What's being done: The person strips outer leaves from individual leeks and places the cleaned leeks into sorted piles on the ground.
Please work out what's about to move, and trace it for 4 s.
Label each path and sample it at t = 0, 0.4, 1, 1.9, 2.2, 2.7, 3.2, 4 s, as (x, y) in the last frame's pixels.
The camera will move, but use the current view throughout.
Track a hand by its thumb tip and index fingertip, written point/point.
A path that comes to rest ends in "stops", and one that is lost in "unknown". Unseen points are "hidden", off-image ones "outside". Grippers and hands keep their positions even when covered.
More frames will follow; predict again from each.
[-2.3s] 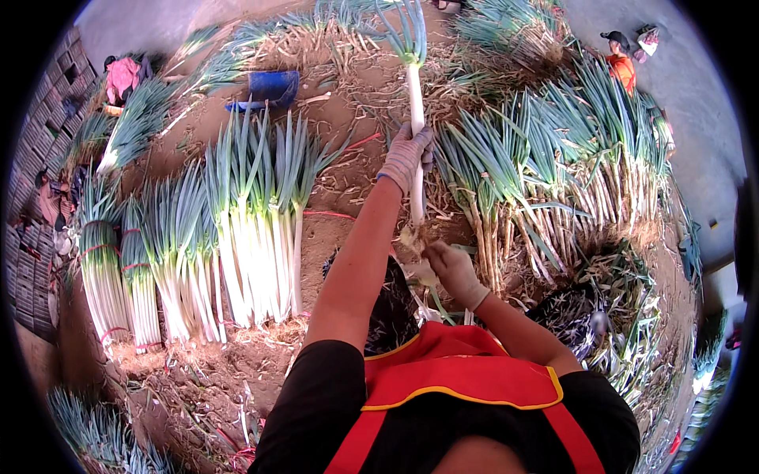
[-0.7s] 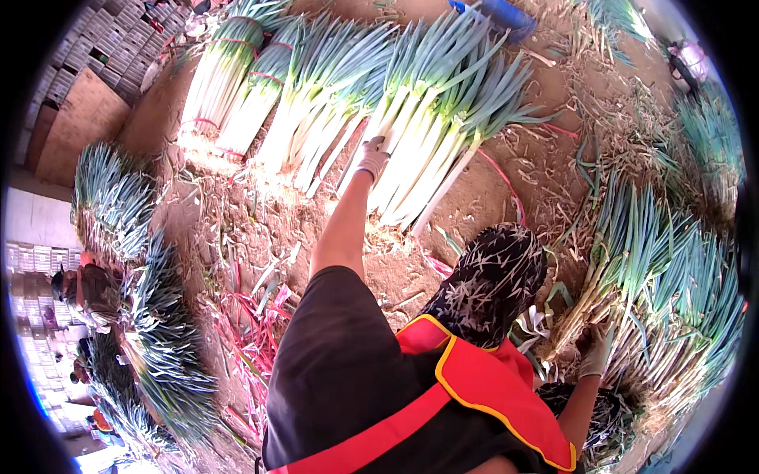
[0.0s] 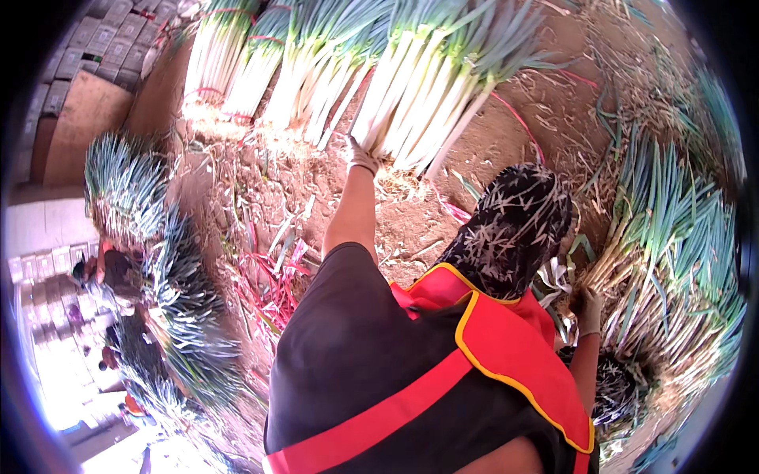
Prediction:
long slender leek: hidden (606, 247) (612, 241) (626, 237) (653, 222) (643, 214) (633, 174) (644, 163)
left hand: (350, 136)/(358, 144) (392, 31)/(385, 23) (657, 192)/(658, 175) (649, 178)/(646, 170) (663, 179)/(663, 185) (679, 193)/(679, 187) (667, 143)/(659, 143) (655, 134)/(656, 135)
right hand: (584, 283)/(582, 288) (576, 293)/(581, 295) (571, 278)/(573, 285) (623, 278)/(618, 270) (594, 294)/(582, 287) (668, 216)/(669, 213) (629, 248)/(627, 249) (640, 242)/(623, 231)

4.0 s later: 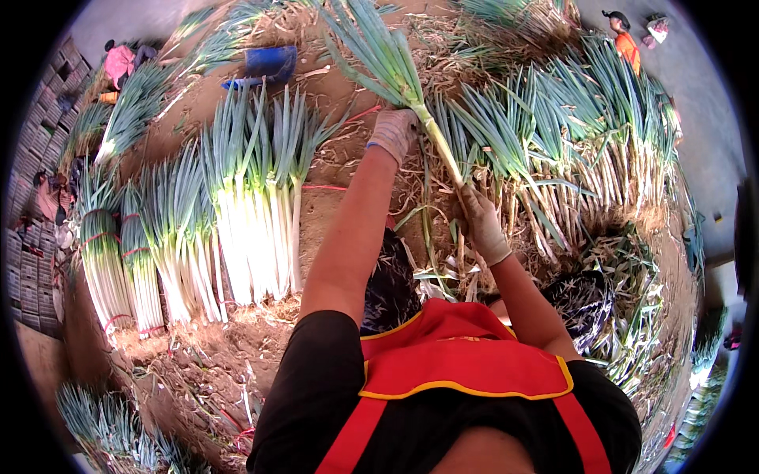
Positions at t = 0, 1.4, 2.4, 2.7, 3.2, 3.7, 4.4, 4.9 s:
long slender leek: (433, 130) (440, 137) (397, 139) (378, 148) (393, 135) (410, 137) (273, 151) (252, 227)
left hand: (414, 105)/(415, 105) (427, 104)/(437, 106) (364, 90)/(388, 90) (331, 95)/(355, 95) (352, 84)/(374, 94) (393, 93)/(401, 103) (270, 132)/(272, 134) (258, 236)/(263, 235)
right hand: (467, 187)/(453, 194) (464, 163)/(467, 159) (419, 167)/(412, 158) (446, 275)/(446, 269) (438, 253)/(426, 247) (443, 204)/(436, 202) (481, 269)/(479, 270) (482, 281)/(479, 275)

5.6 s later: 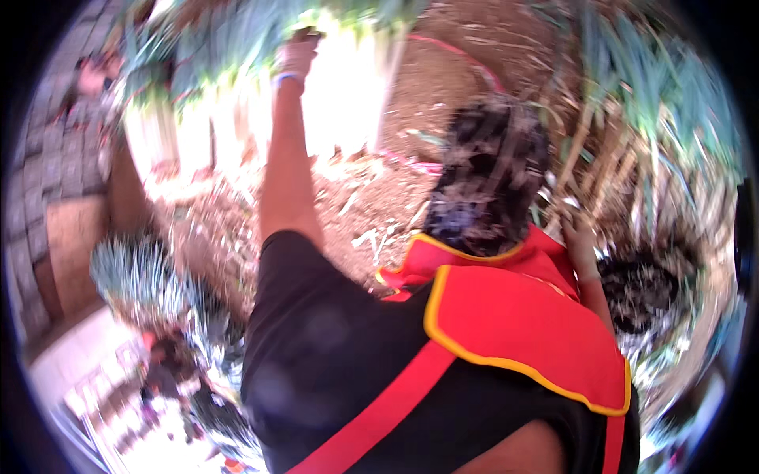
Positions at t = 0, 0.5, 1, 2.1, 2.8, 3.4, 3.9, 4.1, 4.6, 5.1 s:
thick leafy leek: (581, 130) (582, 126) (584, 106) (615, 63) (612, 79) (593, 37) (584, 40) (590, 49) (555, 38) (606, 42)
left hand: (316, 38)/(313, 29) (653, 68)/(654, 65) (628, 50)/(627, 47) (638, 12)/(649, 23) (631, 36)/(633, 44) outside outside outside outside outside
right hand: (562, 218)/(562, 211) (561, 180)/(563, 177) (558, 146)/(553, 144) (602, 155)/(611, 148) (619, 103)/(628, 109) (626, 80)/(611, 73) (615, 74)/(604, 72) (596, 89)/(583, 82) (558, 205)/(561, 207) (623, 148)/(594, 140)

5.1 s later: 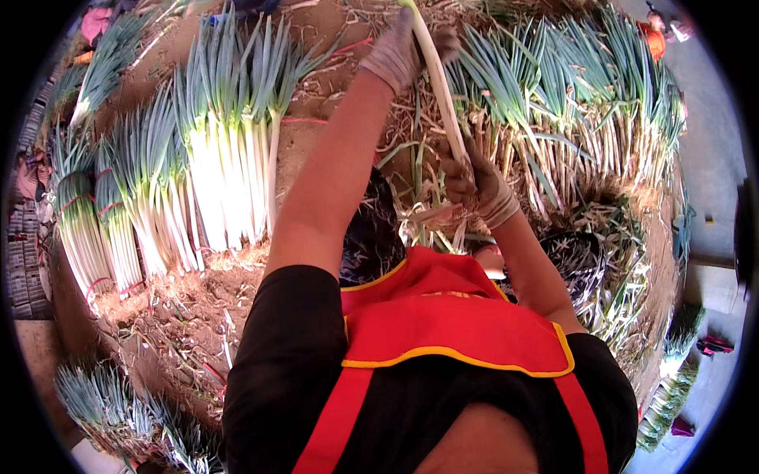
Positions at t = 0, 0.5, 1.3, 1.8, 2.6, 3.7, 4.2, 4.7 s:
thick leafy leek: (432, 62) (417, 58) (389, 54) (380, 61) (376, 40) (198, 179) (203, 183) hidden
left hand: (400, 4)/(423, 18) (396, 9)/(407, 17) (348, 1)/(372, 5) (329, 3)/(345, 9) (368, 11)/(375, 18) (208, 185)/(198, 183) (245, 229)/(232, 227) (239, 156)/(218, 148)
right hand: (469, 144)/(440, 152) (459, 105)/(443, 120) (448, 119)/(443, 112) (461, 171)/(459, 149) (467, 212)/(462, 200) (468, 235)/(470, 235) (462, 235)/(465, 238) (454, 219)/(455, 221)

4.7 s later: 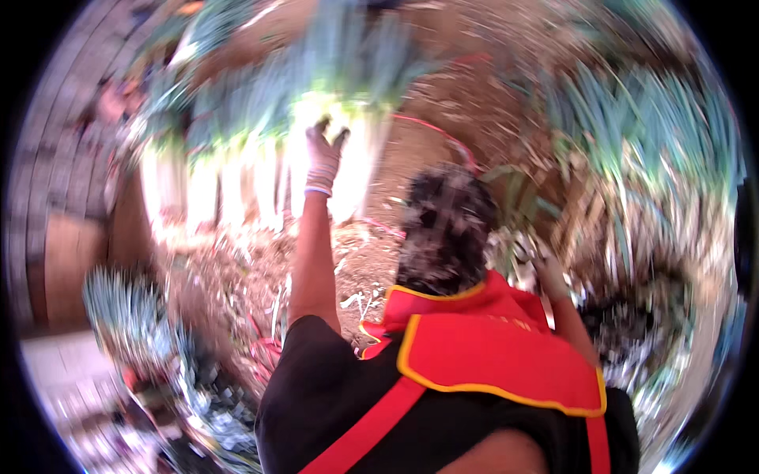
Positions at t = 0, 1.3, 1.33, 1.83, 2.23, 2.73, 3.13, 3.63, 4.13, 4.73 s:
thin sparse-leaved leek: hidden (564, 107) (567, 105) (513, 69) (562, 74) (555, 80) (562, 77) (581, 75) (556, 77) (562, 68)
left hand: (351, 137)/(331, 124) (549, 74)/(556, 75) (550, 70)/(559, 70) (482, 28)/(508, 41) (552, 127)/(552, 128) (543, 56)/(550, 74) (546, 64)/(558, 73) (565, 88)/(565, 108) (587, 117)/(586, 132) (542, 52)/(560, 65)
right hand: (532, 257)/(532, 259) (577, 226)/(555, 219) (576, 228)/(555, 222) (549, 185)/(555, 176) (564, 154)/(561, 156) (562, 198)/(568, 190) (565, 200)/(567, 187) (582, 194)/(577, 190) (579, 223)/(554, 216) (564, 192)/(564, 185)

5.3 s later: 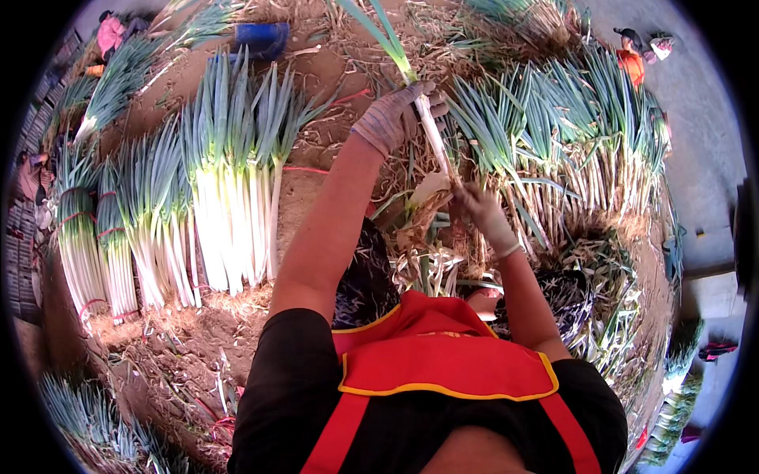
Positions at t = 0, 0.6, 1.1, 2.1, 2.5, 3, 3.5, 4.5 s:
thin sparse-leaved leek: (421, 104) (393, 103) (380, 110) (352, 119) (360, 123) (369, 114) (383, 130) (381, 113)
left hand: (420, 87)/(434, 89) (387, 76)/(398, 77) (352, 68)/(373, 69) (313, 75)/(328, 80) (323, 79)/(338, 86) (345, 79)/(358, 83) (289, 103)/(294, 99) (416, 125)/(411, 120)
right hand: (458, 185)/(454, 189) (448, 163)/(448, 164) (444, 250)/(443, 243) (447, 289)/(446, 282) (415, 226)/(417, 218) (414, 195)/(411, 185) (437, 208)/(425, 217) (457, 225)/(459, 222)

